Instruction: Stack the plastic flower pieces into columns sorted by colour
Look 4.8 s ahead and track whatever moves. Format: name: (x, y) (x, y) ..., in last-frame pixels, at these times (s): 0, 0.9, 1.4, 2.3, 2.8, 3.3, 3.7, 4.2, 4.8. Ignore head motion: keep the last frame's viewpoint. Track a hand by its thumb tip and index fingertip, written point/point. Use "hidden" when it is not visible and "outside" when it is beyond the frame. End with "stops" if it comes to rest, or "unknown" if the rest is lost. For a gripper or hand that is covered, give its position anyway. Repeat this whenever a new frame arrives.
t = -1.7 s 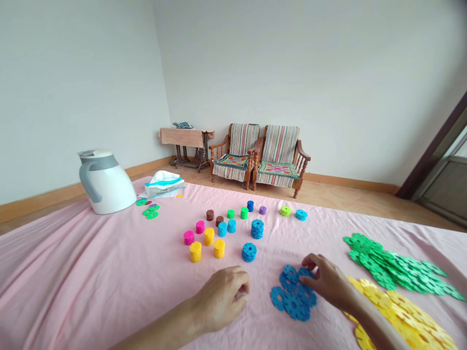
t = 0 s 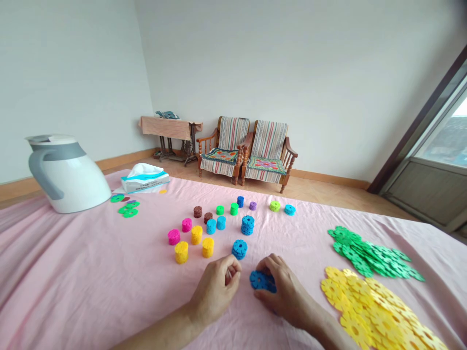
blue plastic flower piece: (258, 280) (239, 246) (239, 247) (239, 247) (239, 247) hidden hidden hidden hidden
blue plastic flower piece: hidden (255, 282) (255, 282) (257, 281) (253, 269) (239, 247) (239, 246) (239, 246) hidden
blue plastic flower piece: hidden hidden hidden hidden hidden (271, 277) (271, 277) (275, 264) (243, 242)
left hand: (239, 273)/(242, 277) (227, 286)/(230, 246) (228, 284)/(229, 245) (228, 282)/(234, 255) (229, 281)/(234, 253) stops
right hand: (264, 291)/(259, 278) (238, 250)/(238, 238) (244, 257)/(244, 237) (268, 290)/(255, 273) (260, 277)/(254, 265) (242, 251)/(241, 243) (258, 246)/(255, 240) (287, 272)/(270, 260) (248, 248)/(246, 239)

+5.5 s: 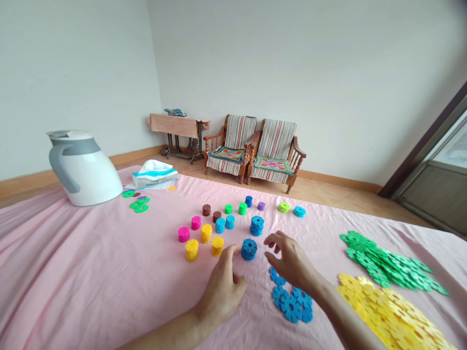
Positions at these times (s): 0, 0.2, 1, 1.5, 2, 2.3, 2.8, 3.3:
blue plastic flower piece: (277, 275) (278, 274) (255, 269) (253, 243) (249, 245) (250, 243) (250, 243) hidden
blue plastic flower piece: hidden hidden hidden (292, 310) (292, 310) (292, 310) (292, 309) (257, 243)
left hand: (237, 281)/(244, 249) (241, 279)/(244, 248) (256, 268)/(252, 279) (247, 257)/(245, 270) (248, 258)/(243, 273) stops
right hand: (269, 255)/(264, 247) (287, 279)/(274, 265) (260, 283)/(251, 263) (251, 250)/(253, 237) (251, 249)/(252, 236) (288, 294)/(280, 280) (302, 323)/(287, 302) (260, 248)/(258, 238)

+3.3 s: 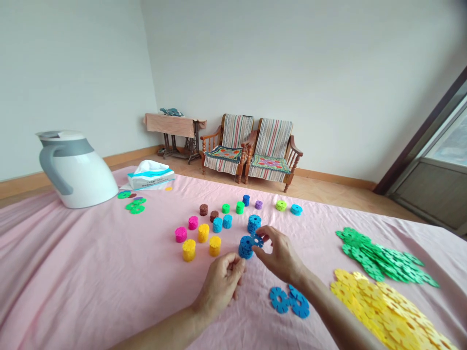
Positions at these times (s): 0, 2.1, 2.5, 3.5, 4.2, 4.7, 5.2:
blue plastic flower piece: (279, 298) (279, 298) (281, 299) (250, 260) (247, 242) stops
blue plastic flower piece: (295, 291) (295, 291) (295, 291) (295, 291) (295, 291) (295, 291) (279, 278)
left hand: (248, 259)/(243, 273) (240, 272)/(239, 239) (239, 270)/(239, 239) (245, 255)/(244, 271) (242, 253)/(240, 266) (245, 255)/(242, 267) (254, 268)/(250, 278)
right hand: (257, 246)/(256, 237) (263, 249)/(254, 234) (296, 313)/(277, 293) (252, 273)/(248, 253) (248, 247)/(249, 236) (301, 283)/(294, 270) (286, 281)/(286, 281)

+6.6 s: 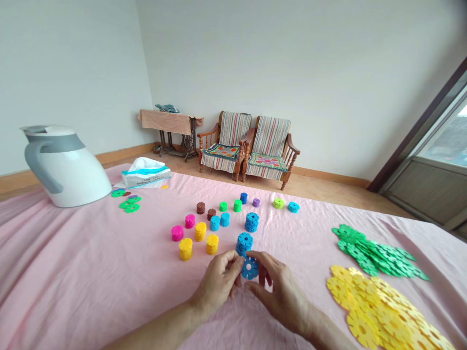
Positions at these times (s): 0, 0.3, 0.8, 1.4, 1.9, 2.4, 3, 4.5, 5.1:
blue plastic flower piece: (250, 267) (251, 264) (245, 237) (246, 238) (246, 238) (246, 238) (246, 238) hidden hidden
blue plastic flower piece: (297, 303) (297, 303) (297, 303) (297, 303) (298, 299) (278, 281) (272, 273) (246, 238) (245, 237)
left hand: (247, 257)/(242, 273) (244, 254)/(239, 269) (237, 249)/(233, 259) (238, 250)/(236, 260) (240, 251)/(237, 261) (241, 252)/(238, 264) stops
right hand: (253, 283)/(246, 257) (252, 275)/(249, 254) (245, 243)/(247, 233) (288, 277)/(281, 264) (310, 311)/(298, 295) (285, 284)/(290, 300) (279, 281)/(268, 262) (247, 245)/(248, 233) (259, 246)/(250, 231)

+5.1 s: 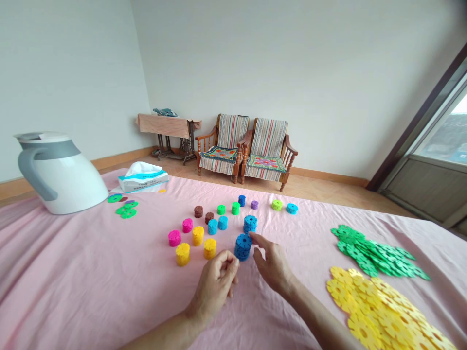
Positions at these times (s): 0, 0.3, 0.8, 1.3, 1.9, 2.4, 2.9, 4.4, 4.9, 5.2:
pile of yellow plastic flower pieces: (381, 309) (381, 309) (381, 309) (381, 309) (381, 309) (381, 309) (399, 324) (338, 297) (332, 291) (330, 295)
left hand: (241, 259)/(237, 270) (241, 259)/(237, 271) (241, 261)/(237, 272) (240, 303)/(252, 312) (251, 308)/(254, 319) (248, 299)/(252, 313) (247, 300)/(251, 316) (246, 301)/(250, 314) stops
right hand: (257, 249)/(248, 234) (256, 251)/(248, 234) (263, 247)/(256, 246) (275, 279)/(274, 286) (277, 279)/(277, 286) (277, 279)/(274, 278) (362, 308)/(359, 304) (355, 280)/(343, 265) (394, 324)/(388, 297) (348, 304)/(350, 279)

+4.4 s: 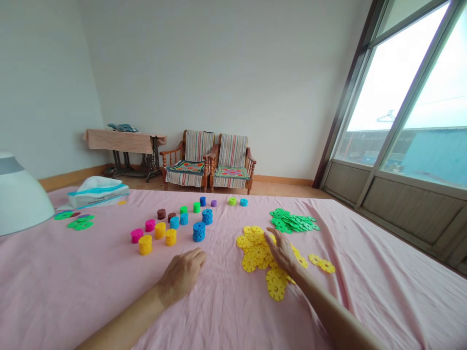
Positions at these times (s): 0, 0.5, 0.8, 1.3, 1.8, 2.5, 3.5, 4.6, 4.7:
pile of yellow plastic flower pieces: (271, 258) (272, 258) (268, 258) (259, 256) (255, 249) (253, 248) (253, 255) (246, 255) (246, 255)
left hand: (196, 264)/(199, 272) (196, 262)/(198, 272) (194, 265)/(199, 273) (195, 265)/(199, 272) (194, 264)/(198, 271) (194, 265)/(199, 272) (219, 260)/(226, 263) (219, 266)/(215, 271) (218, 264)/(215, 268)
right hand: (268, 234)/(267, 230) (292, 257)/(294, 245) (267, 252)/(272, 239) (262, 252)/(266, 235) (254, 260)/(255, 240) (268, 235)/(263, 231) (238, 232)/(236, 225) (233, 223)/(229, 227) (232, 221)/(230, 224)

